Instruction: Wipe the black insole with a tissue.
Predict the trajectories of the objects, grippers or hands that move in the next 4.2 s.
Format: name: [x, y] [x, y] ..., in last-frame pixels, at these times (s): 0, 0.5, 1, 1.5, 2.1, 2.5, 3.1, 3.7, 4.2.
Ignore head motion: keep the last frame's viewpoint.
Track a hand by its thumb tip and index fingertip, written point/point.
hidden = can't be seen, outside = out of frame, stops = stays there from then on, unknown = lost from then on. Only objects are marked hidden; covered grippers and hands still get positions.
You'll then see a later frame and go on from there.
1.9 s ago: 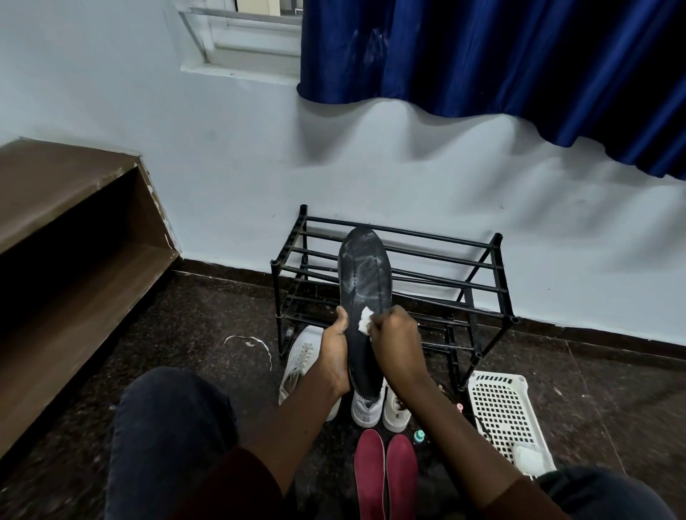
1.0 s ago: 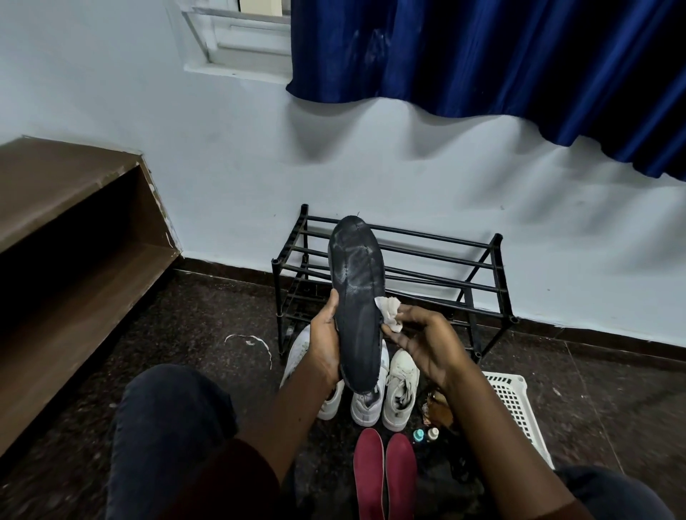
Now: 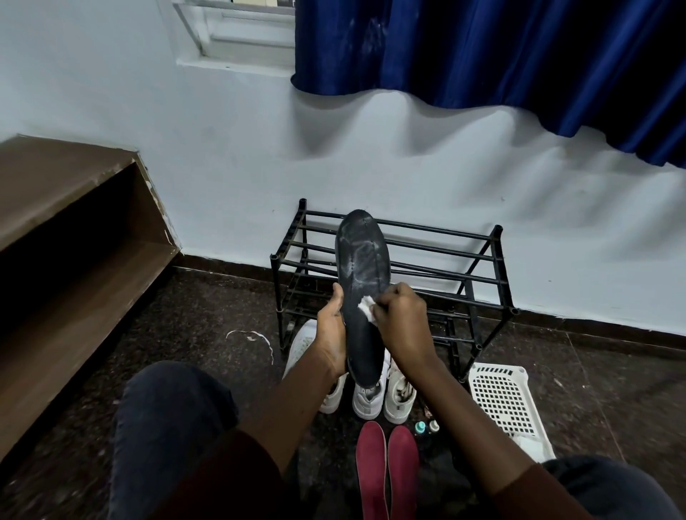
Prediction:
black insole: [362, 294] [358, 293] [362, 301] [370, 298] [355, 287] [347, 281] [352, 281] [368, 291] [365, 295]
white tissue: [367, 308] [358, 335] [365, 308] [364, 310] [359, 341] [356, 341] [352, 335] [373, 307] [373, 299]
left hand: [341, 286]/[382, 294] [335, 284]/[377, 290] [345, 292]/[382, 300] [353, 288]/[389, 294] [330, 283]/[372, 283] [323, 279]/[369, 279] [327, 277]/[370, 282] [342, 294]/[387, 299] [341, 295]/[387, 302]
right hand: [376, 304]/[374, 300] [366, 343]/[358, 336] [377, 324]/[370, 321] [378, 320]/[373, 321] [373, 350]/[360, 343] [368, 351]/[358, 349] [366, 343]/[356, 335] [383, 317]/[378, 310] [378, 306]/[377, 300]

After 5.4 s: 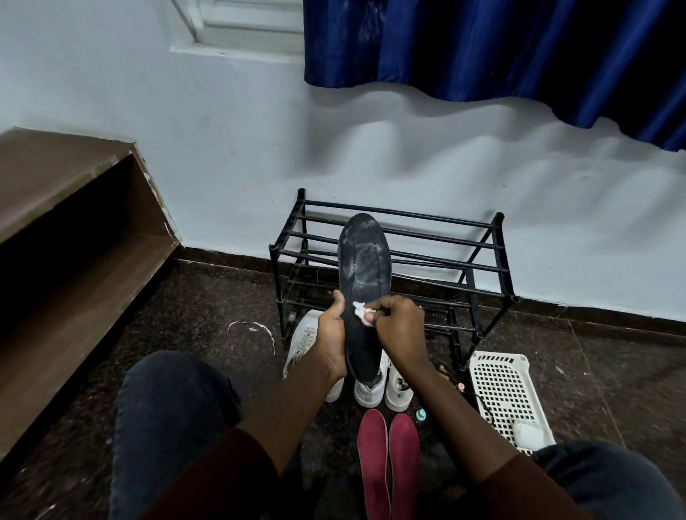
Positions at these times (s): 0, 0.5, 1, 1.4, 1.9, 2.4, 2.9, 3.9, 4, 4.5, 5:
black insole: [364, 294] [349, 282] [358, 289] [354, 310] [354, 309] [357, 307] [354, 309] [362, 318] [363, 325] [362, 326] [359, 338]
white tissue: [362, 312] [358, 342] [373, 305] [372, 327] [375, 289] [371, 314] [352, 320] [360, 287] [352, 304] [355, 289] [349, 318]
left hand: [340, 291]/[385, 298] [323, 281]/[363, 284] [336, 291]/[377, 298] [340, 270]/[375, 281] [337, 285]/[365, 289] [344, 282]/[371, 289] [332, 277]/[369, 289] [336, 281]/[379, 292] [327, 279]/[377, 291] [339, 290]/[380, 298] [347, 292]/[382, 302]
right hand: [367, 315]/[365, 307] [365, 347]/[358, 340] [375, 308]/[370, 301] [372, 330]/[367, 324] [379, 290]/[375, 283] [378, 318]/[375, 312] [352, 322]/[353, 316] [361, 294]/[366, 298] [352, 312]/[356, 315] [360, 290]/[359, 289] [357, 320]/[349, 319]

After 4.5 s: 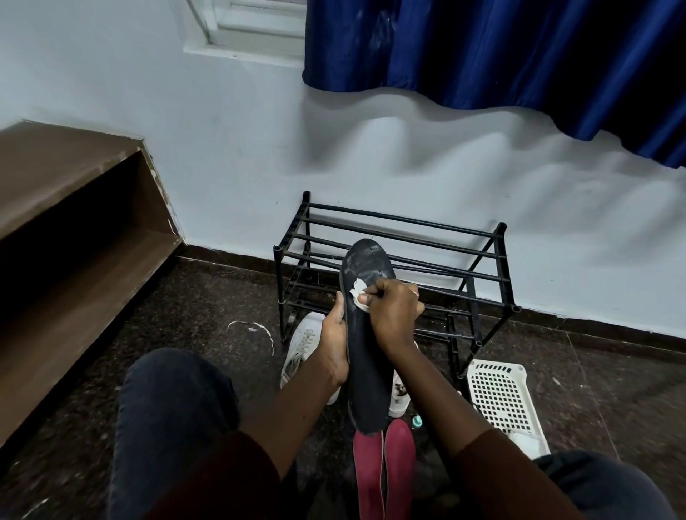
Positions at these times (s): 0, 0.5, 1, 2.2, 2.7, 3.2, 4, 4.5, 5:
black insole: [364, 330] [361, 342] [359, 346] [362, 335] [368, 346] [360, 346] [363, 346] [356, 346] [356, 349]
white tissue: [359, 293] [353, 321] [349, 332] [356, 304] [361, 297] [352, 320] [355, 302] [351, 325] [354, 334]
left hand: [343, 293]/[383, 303] [351, 296]/[385, 307] [355, 308]/[375, 319] [350, 300]/[379, 305] [357, 306]/[383, 317] [365, 309]/[382, 327] [389, 298]/[398, 301] [361, 306]/[376, 318] [335, 302]/[375, 310]
right hand: [364, 294]/[363, 293] [360, 324]/[352, 322] [355, 330]/[346, 326] [373, 299]/[357, 298] [374, 298]/[358, 293] [363, 318]/[348, 316] [368, 301]/[353, 297] [363, 320]/[349, 318] [366, 330]/[354, 329]

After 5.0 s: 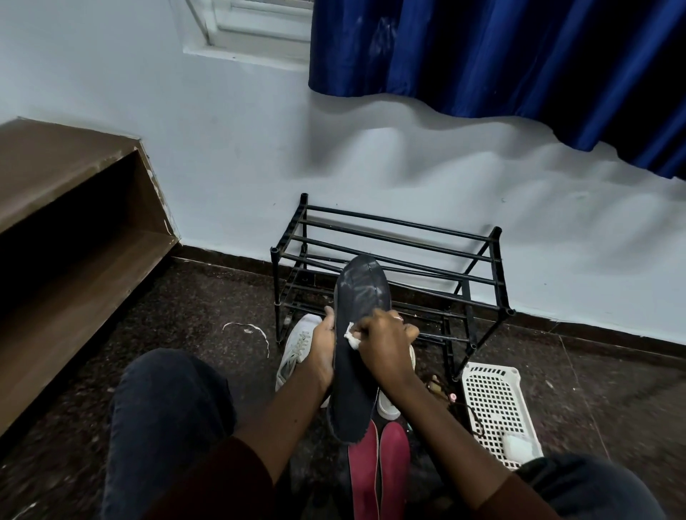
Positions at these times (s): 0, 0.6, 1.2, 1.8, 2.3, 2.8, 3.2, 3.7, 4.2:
black insole: [353, 351] [355, 348] [343, 362] [345, 356] [353, 343] [356, 341] stops
white tissue: [352, 336] [375, 320] [339, 337] [345, 332] [365, 303] [370, 309] [380, 297] [371, 299] [377, 306]
left hand: [332, 304]/[373, 312] [339, 288]/[369, 299] [329, 292]/[368, 296] [330, 284]/[371, 290] [333, 284]/[365, 296] [335, 281]/[369, 296] [339, 282]/[371, 293] [375, 302]/[384, 308] [381, 317]/[379, 299]
right hand: [364, 332]/[352, 331] [377, 314]/[369, 312] [355, 360]/[338, 351] [353, 347]/[344, 339] [366, 323]/[363, 314] [371, 316]/[370, 308] [382, 291]/[389, 300] [383, 297]/[376, 298] [383, 307]/[385, 296]

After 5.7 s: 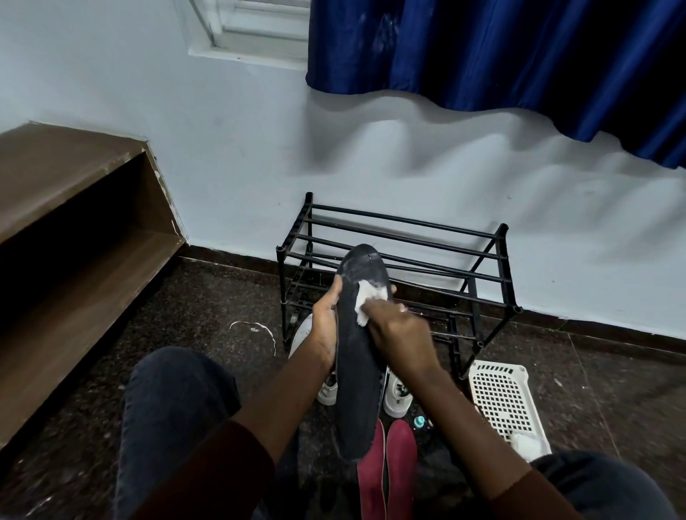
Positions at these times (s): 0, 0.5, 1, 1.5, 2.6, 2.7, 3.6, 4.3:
black insole: [360, 344] [350, 343] [344, 331] [352, 345] [343, 375] [343, 378] stops
white tissue: [369, 298] [364, 318] [343, 332] [369, 273] [340, 337] [343, 326] [346, 291] [339, 318]
left hand: [346, 277]/[384, 290] [325, 275]/[375, 283] [318, 273]/[369, 278] [330, 282]/[371, 288] [329, 302]/[356, 309] [342, 306]/[355, 318] [340, 291]/[360, 285] [327, 295]/[362, 301]
right hand: [375, 314]/[367, 312] [364, 355]/[360, 335] [354, 369]/[334, 348] [367, 296]/[359, 271] [350, 368]/[330, 355] [351, 354]/[337, 340] [345, 313]/[339, 284] [342, 343]/[329, 325]

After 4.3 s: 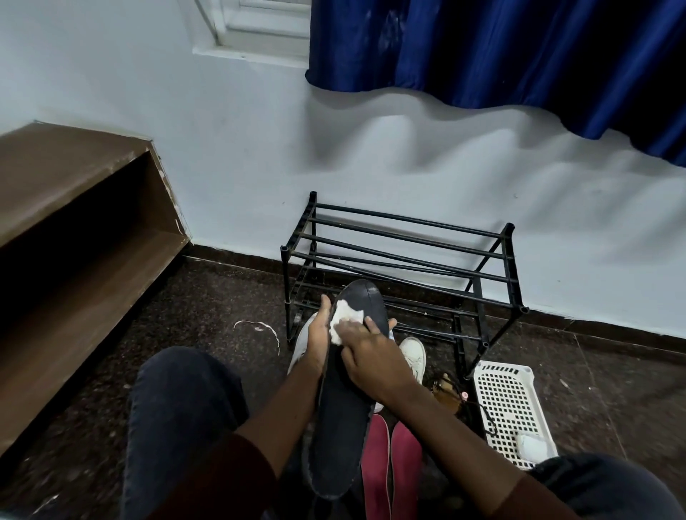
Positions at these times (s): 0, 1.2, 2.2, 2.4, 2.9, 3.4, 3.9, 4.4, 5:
black insole: [346, 384] [358, 377] [357, 375] [357, 379] [362, 376] [361, 383] [362, 387] stops
white tissue: [344, 318] [372, 276] [382, 289] [379, 292] [394, 283] [384, 286] [384, 287] [390, 278] [384, 293]
left hand: [333, 295]/[368, 302] [339, 293]/[375, 294] [345, 288]/[385, 298] [349, 291]/[385, 303] [345, 292]/[382, 299] [350, 301]/[388, 311] [349, 299]/[387, 302] [350, 296]/[390, 304] [351, 301]/[389, 308]
right hand: [348, 344]/[334, 326] [366, 299]/[365, 289] [379, 289]/[386, 281] [383, 282]/[385, 283] [401, 278]/[396, 276] [391, 286]/[388, 288] [385, 315]/[381, 291] [396, 300]/[392, 282] [387, 304]/[380, 299]

